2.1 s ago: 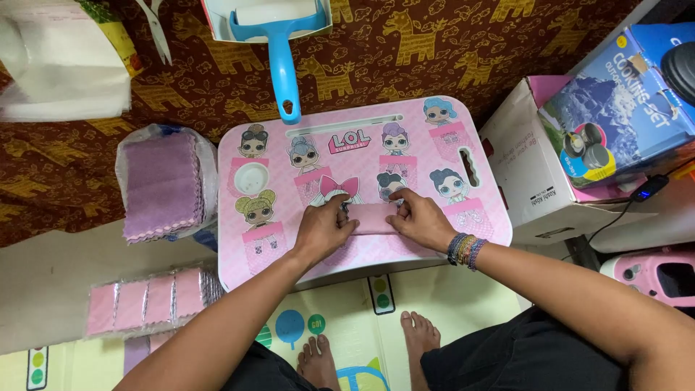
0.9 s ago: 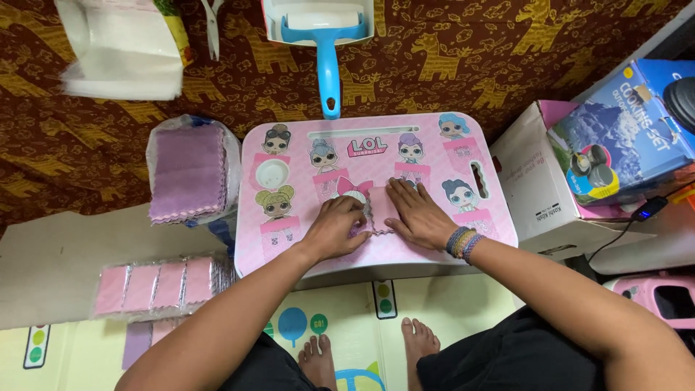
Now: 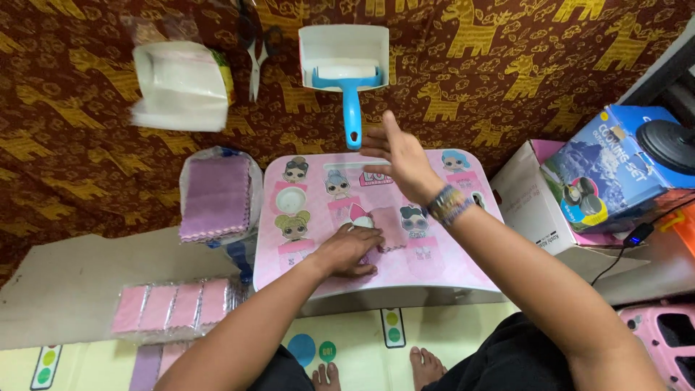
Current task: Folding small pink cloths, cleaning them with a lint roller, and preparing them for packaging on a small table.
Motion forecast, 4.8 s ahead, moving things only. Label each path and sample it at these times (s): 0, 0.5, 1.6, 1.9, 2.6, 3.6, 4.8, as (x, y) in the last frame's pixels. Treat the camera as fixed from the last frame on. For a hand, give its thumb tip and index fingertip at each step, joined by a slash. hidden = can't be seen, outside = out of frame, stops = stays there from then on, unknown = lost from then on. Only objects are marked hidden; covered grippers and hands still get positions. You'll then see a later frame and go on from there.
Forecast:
blue lint roller: (350, 96) (361, 91) (394, 214) (387, 213) (401, 217) (420, 206) (391, 211)
left hand: (374, 271)/(381, 242) (351, 253)/(357, 225) (342, 247)/(342, 218) (341, 249)/(336, 217) (382, 284)/(375, 262) (400, 300)/(407, 259) (402, 301)/(409, 260)
right hand: (388, 111)/(367, 131) (371, 128)/(366, 113) (405, 217)/(405, 212) (397, 218)/(396, 213) (413, 220)/(409, 209) (430, 214)/(429, 204) (394, 218)/(396, 209)

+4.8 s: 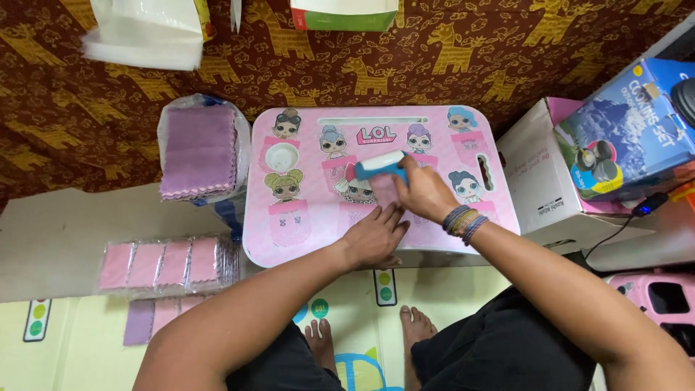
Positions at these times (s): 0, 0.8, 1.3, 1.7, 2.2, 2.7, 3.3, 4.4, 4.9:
blue lint roller: (391, 171) (412, 211) (396, 193) (385, 174) (384, 176) (473, 45) (343, 29) (348, 32) (348, 32)
left hand: (397, 263)/(406, 223) (379, 287)/(399, 265) (385, 261)/(398, 224) (385, 263)/(397, 225) (373, 250)/(383, 214) (326, 244)/(330, 199) (322, 243)/(327, 199) (270, 163)/(277, 158) (144, 61)/(153, 43)
right hand: (393, 179)/(396, 169) (424, 226)/(424, 217) (403, 203)/(406, 193) (388, 187)/(393, 176) (382, 185)/(385, 188) (455, 63)/(450, 66) (333, 49)/(334, 49) (434, 187)/(434, 181) (430, 187)/(431, 181)

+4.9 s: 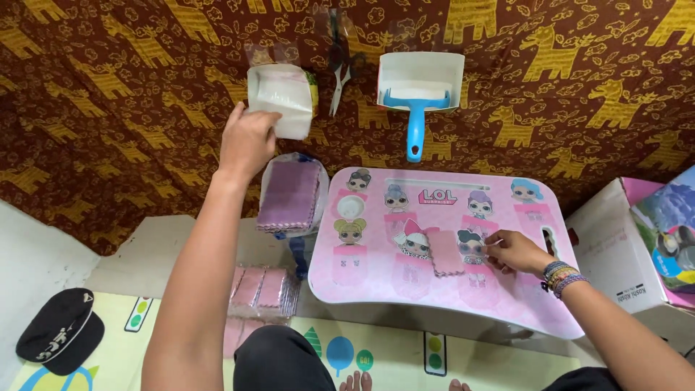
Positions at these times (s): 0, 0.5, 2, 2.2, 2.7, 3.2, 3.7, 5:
small pink cloth: (445, 252) (445, 252) (445, 252) (445, 252) (445, 252) (445, 252) (406, 264) (491, 198)
clear plastic bag: hidden (281, 133) (424, 231) (430, 235) (432, 220) (429, 212) (423, 200) (433, 228)
left hand: (271, 129)/(279, 118) (290, 142)/(287, 143) (414, 232)/(416, 223) (414, 232)/(423, 231) (403, 195)/(404, 201) (411, 216)/(410, 201) (408, 210)/(409, 194) (426, 221)/(422, 192)
right hand: (485, 250)/(487, 245) (484, 253)/(487, 246) (473, 206)/(458, 234) (477, 203)/(456, 230) (457, 225)/(475, 199) (476, 199)/(458, 213) (388, 312)/(409, 254) (482, 201)/(487, 201)

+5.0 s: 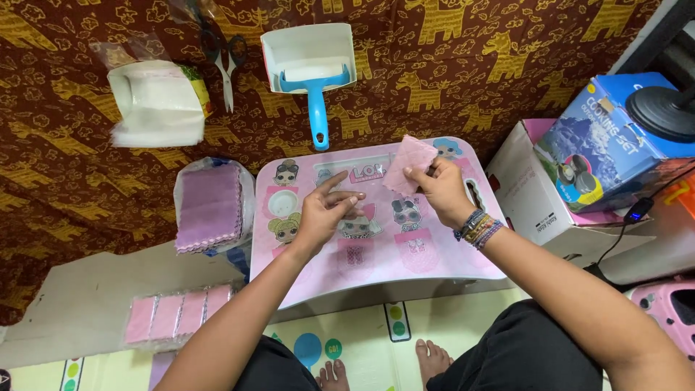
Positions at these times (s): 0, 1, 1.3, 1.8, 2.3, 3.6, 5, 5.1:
small pink cloth: (409, 165) (391, 194) (387, 198) (382, 204) (375, 204) (365, 204) (357, 214) (356, 214)
left hand: (354, 201)/(346, 172) (349, 199)/(342, 180) (356, 200)/(346, 183) (357, 199)/(351, 188) (356, 197)/(358, 187) (347, 181)/(365, 190) (351, 183)/(365, 186) (356, 185)/(367, 188)
right hand: (405, 169)/(410, 166) (399, 195)/(395, 188) (396, 198)/(391, 193) (391, 202)/(389, 194) (388, 203)/(389, 188) (390, 190)/(386, 186) (378, 207)/(372, 194) (378, 209)/(371, 195)

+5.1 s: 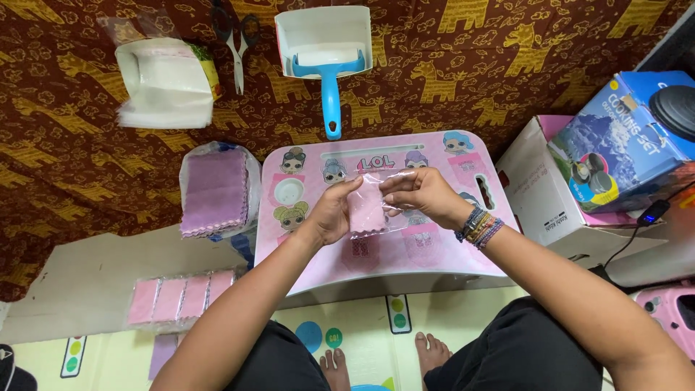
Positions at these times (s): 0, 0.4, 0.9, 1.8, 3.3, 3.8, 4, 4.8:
small pink cloth: (366, 206) (361, 200) (365, 183) (381, 198) stops
clear plastic bag: (376, 203) (376, 196) (383, 170) (381, 193) (387, 203) stops
left hand: (366, 176)/(377, 180) (358, 170)/(363, 175) (350, 159)/(357, 161) (371, 189)/(371, 180) (371, 194)/(373, 183) (367, 198)/(368, 185) (365, 196)/(366, 184) (347, 177)/(355, 176)
right hand: (387, 202)/(381, 187) (409, 165)/(423, 154) (382, 190)/(383, 195) (405, 184)/(402, 178) (403, 189)/(398, 180) (407, 191)/(398, 179) (409, 189)/(399, 177) (421, 189)/(403, 181)

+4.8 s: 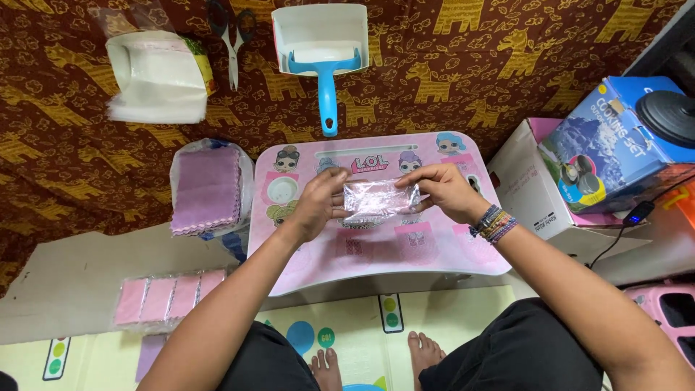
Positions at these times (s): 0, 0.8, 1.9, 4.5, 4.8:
small pink cloth: (379, 200) (376, 191) (381, 187) (179, 354) (170, 353)
clear plastic bag: (380, 201) (376, 191) (381, 187) (179, 354) (170, 353)
left hand: (343, 175)/(350, 174) (367, 203)/(364, 181) (362, 191)/(356, 171) (169, 374)/(161, 377) (174, 369)/(163, 363)
right hand: (415, 188)/(398, 179) (405, 202)/(393, 195) (405, 175)/(407, 170) unknown

